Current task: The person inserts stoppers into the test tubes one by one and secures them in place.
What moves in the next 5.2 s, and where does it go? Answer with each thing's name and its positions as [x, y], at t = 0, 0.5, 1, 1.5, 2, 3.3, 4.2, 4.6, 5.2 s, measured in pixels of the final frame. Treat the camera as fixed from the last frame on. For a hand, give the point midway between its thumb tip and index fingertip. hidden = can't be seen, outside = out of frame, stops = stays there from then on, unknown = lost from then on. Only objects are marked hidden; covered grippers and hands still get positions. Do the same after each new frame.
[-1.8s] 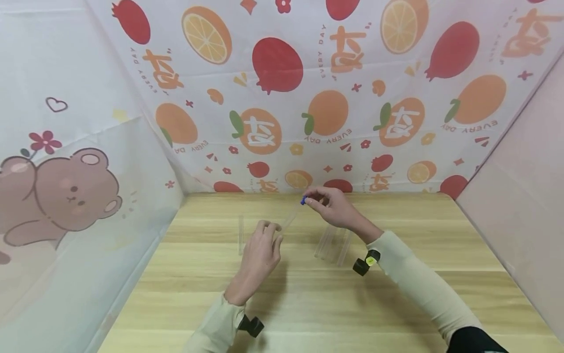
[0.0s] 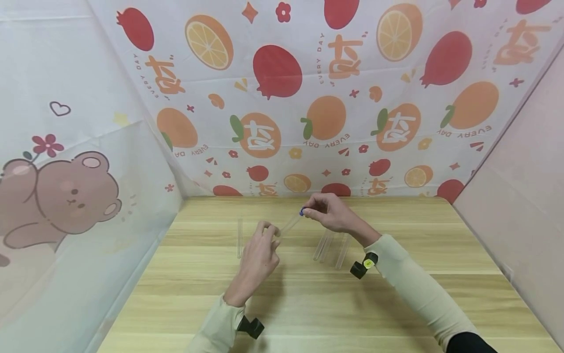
clear glass test tube: [288, 227] [290, 230] [291, 230] [294, 227] [296, 228] [309, 226] [313, 233] [314, 237] [316, 238]
small blue stopper: [302, 212] [305, 216] [304, 215] [304, 212] [309, 207] [322, 204] [323, 211] [324, 215] [324, 218]
left hand: [265, 240] [268, 242] [268, 244] [271, 241] [272, 244] [285, 243] [289, 247] [290, 251] [292, 253]
right hand: [290, 214] [293, 218] [292, 218] [290, 211] [293, 205] [309, 201] [316, 211] [316, 215] [315, 217]

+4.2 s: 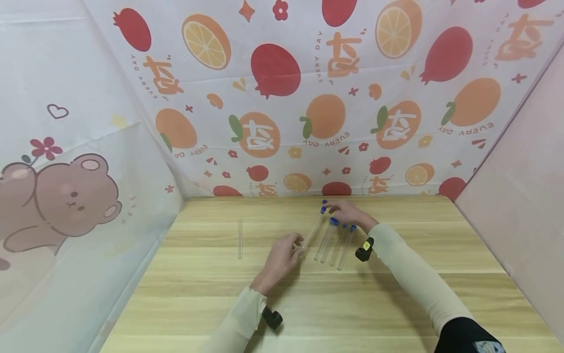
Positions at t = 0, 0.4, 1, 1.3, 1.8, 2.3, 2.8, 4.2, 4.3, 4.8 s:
clear glass test tube: [240, 239] [240, 239] [240, 239] [240, 239] [240, 239] [240, 239] [240, 239] [237, 228] stops
left hand: [288, 246] [290, 251] [292, 253] [293, 253] [295, 254] [294, 254] [293, 254] [223, 244] stops
right hand: [316, 210] [316, 214] [315, 216] [315, 216] [316, 216] [325, 215] [324, 216] [307, 200] [307, 202] [312, 207]

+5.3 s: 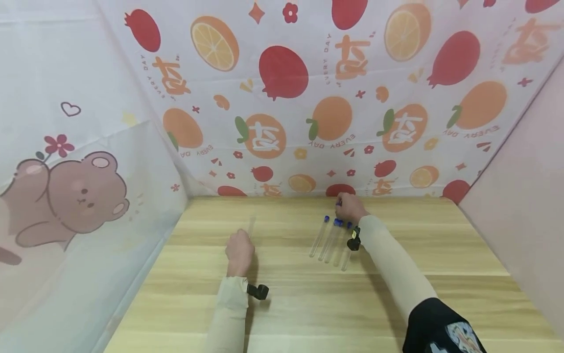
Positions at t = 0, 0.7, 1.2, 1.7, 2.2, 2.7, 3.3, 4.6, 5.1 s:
clear glass test tube: [250, 229] [252, 232] [255, 226] [265, 221] [277, 222] [287, 225] [292, 224] stops
small blue stopper: [339, 202] [338, 200] [338, 195] [331, 191] [327, 192] [323, 190] [319, 191] [309, 200] [309, 204]
left hand: [230, 244] [230, 245] [234, 237] [245, 232] [256, 236] [266, 239] [272, 239] [274, 236] [276, 237]
right hand: [324, 208] [319, 204] [318, 199] [313, 194] [313, 192] [309, 191] [307, 191] [297, 197] [295, 201]

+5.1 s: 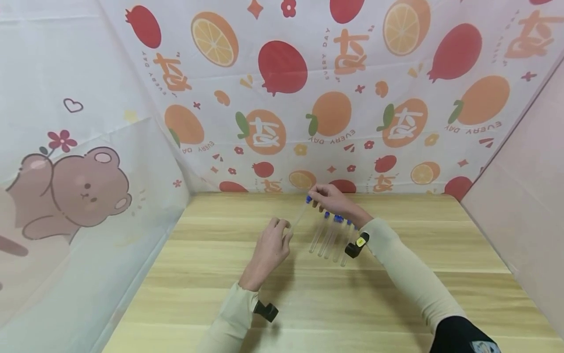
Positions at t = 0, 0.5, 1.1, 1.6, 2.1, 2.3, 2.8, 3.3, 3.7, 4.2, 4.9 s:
clear glass test tube: [296, 220] [295, 221] [296, 220] [299, 222] [302, 219] [302, 216] [300, 214] [301, 215] [303, 211] [307, 211] [305, 220]
small blue stopper: [308, 199] [307, 202] [307, 199] [308, 203] [308, 194] [307, 189] [304, 188] [305, 190] [309, 185] [312, 185] [310, 194]
left hand: [277, 232] [275, 234] [275, 232] [278, 236] [285, 230] [285, 227] [283, 225] [285, 226] [286, 226] [288, 231] [287, 236]
right hand: [294, 197] [293, 198] [294, 197] [294, 201] [289, 198] [287, 194] [285, 193] [287, 191] [291, 186] [295, 186] [297, 193]

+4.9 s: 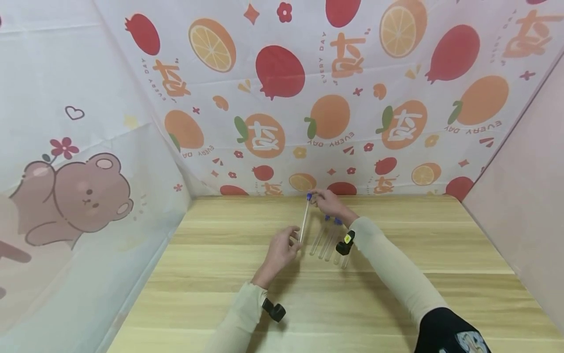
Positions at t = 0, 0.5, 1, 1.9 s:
small blue stopper: [309, 196] [311, 203] [315, 209] hidden
right hand: [297, 195] [303, 205] [305, 208] unknown

